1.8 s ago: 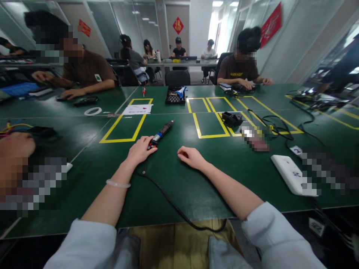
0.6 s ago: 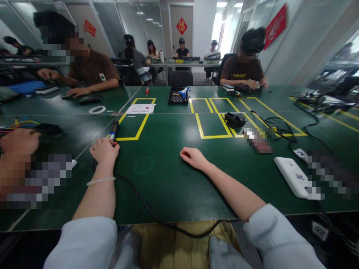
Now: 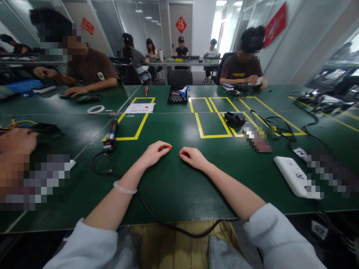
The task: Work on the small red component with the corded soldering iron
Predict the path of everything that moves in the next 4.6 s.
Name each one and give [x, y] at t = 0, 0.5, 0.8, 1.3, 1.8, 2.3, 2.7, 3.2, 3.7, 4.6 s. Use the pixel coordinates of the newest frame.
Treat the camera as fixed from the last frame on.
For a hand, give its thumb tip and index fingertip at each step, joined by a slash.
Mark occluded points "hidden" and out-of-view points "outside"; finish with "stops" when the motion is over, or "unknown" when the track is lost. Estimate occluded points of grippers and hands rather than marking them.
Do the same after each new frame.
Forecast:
black and blue corded soldering iron: [112, 134] [112, 134] [112, 134] [112, 134] [112, 134] [112, 135] [119, 134] [165, 138] [181, 145] [183, 144]
small red component: [169, 148] [178, 155] [178, 155] [179, 154] [178, 153] [177, 154] [178, 155] [178, 154] [179, 156] hidden
left hand: [169, 149]/[171, 147] [179, 157]/[180, 151] [178, 157]/[179, 150] [179, 156]/[179, 151] [172, 149]/[171, 147] [120, 145]/[107, 142] [129, 146]/[119, 142] [164, 152]/[161, 141] [176, 160]/[178, 147] [178, 157]/[178, 146]

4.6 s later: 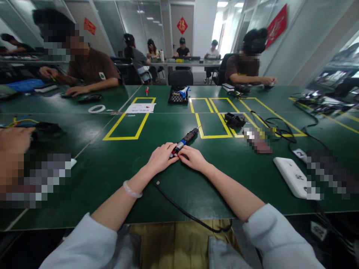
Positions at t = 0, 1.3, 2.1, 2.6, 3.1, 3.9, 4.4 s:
black and blue corded soldering iron: [183, 143] [112, 132] [112, 133] [112, 133] [112, 133] [112, 134] [133, 134]
left hand: [178, 157]/[178, 146] [117, 142]/[112, 142] [176, 157]/[180, 150] [175, 156]/[179, 149] [177, 157]/[177, 155] [122, 143]/[109, 141] [139, 146]/[132, 140]

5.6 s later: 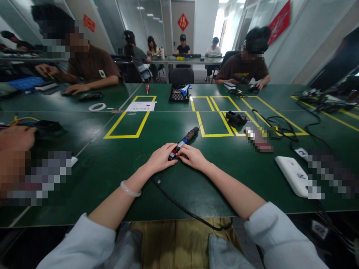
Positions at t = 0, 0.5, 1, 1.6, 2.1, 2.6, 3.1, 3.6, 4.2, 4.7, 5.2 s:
black and blue corded soldering iron: [183, 143] [184, 142] [160, 133] [114, 131] [115, 129] [114, 131] [114, 131] [114, 131] [114, 131] [114, 133] [151, 133]
small red component: hidden hidden hidden hidden hidden [167, 145] [177, 155] stops
left hand: [177, 161]/[179, 146] [179, 156]/[179, 146] [157, 145]/[154, 137] [121, 140]/[108, 137] [120, 141]/[113, 140] [166, 148]/[169, 145] [177, 158]/[178, 151] [178, 157]/[178, 153] [146, 137]/[144, 133] [123, 143]/[112, 139] [151, 147]/[147, 137]

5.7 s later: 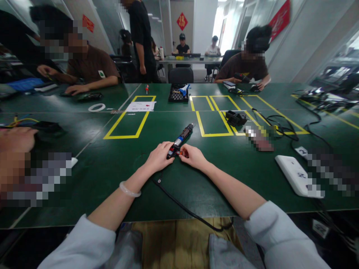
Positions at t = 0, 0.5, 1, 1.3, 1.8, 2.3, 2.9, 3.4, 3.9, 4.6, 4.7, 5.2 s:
black and blue corded soldering iron: [179, 141] [183, 143] [183, 142] [174, 138] [129, 130] [116, 131] stops
left hand: [173, 158]/[175, 144] [176, 161]/[179, 146] [179, 157]/[180, 144] [168, 152]/[168, 139] [130, 142]/[122, 136] [120, 140]/[112, 141] [177, 156]/[180, 151] [179, 157]/[178, 153] [178, 155]/[178, 153] [171, 148]/[171, 146] [155, 140]/[154, 135] [126, 144]/[116, 140]
right hand: [181, 156]/[182, 154] [179, 159]/[180, 156] [178, 155]/[178, 155] [181, 154]/[179, 154] [181, 154]/[181, 155] [181, 155]/[180, 156] [179, 160]/[175, 151] [179, 158]/[179, 155] stops

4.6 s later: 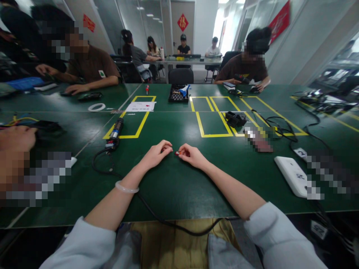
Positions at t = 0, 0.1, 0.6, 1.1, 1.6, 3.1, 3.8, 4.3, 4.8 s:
black and blue corded soldering iron: [115, 134] [115, 134] [117, 133] [145, 133] [181, 143] [147, 129] [111, 131] stops
small red component: [177, 153] [177, 153] [176, 154] [177, 154] [178, 155] hidden hidden [113, 136] [179, 153]
left hand: [171, 148]/[171, 146] [155, 141]/[153, 136] [125, 144]/[115, 140] [147, 147]/[143, 137] [175, 160]/[178, 145] [147, 141]/[142, 134] [117, 140]/[111, 139] [118, 137]/[114, 137] [179, 155]/[181, 150]

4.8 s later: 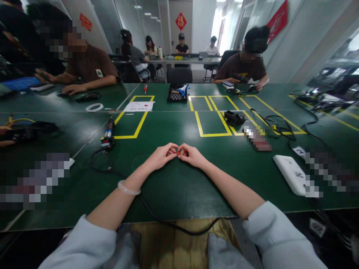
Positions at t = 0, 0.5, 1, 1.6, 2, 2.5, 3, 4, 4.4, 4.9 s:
black and blue corded soldering iron: [109, 132] [109, 132] [109, 132] [109, 132] [109, 132] [107, 133] [132, 132] [184, 143] [184, 142] [164, 135]
left hand: [177, 155]/[179, 149] [178, 157]/[179, 151] [176, 156]/[178, 151] [177, 155]/[177, 151] [169, 147]/[170, 146] [117, 144]/[105, 142] [136, 145]/[129, 137] [176, 161]/[178, 145] [180, 156]/[180, 144] [159, 147]/[156, 136]

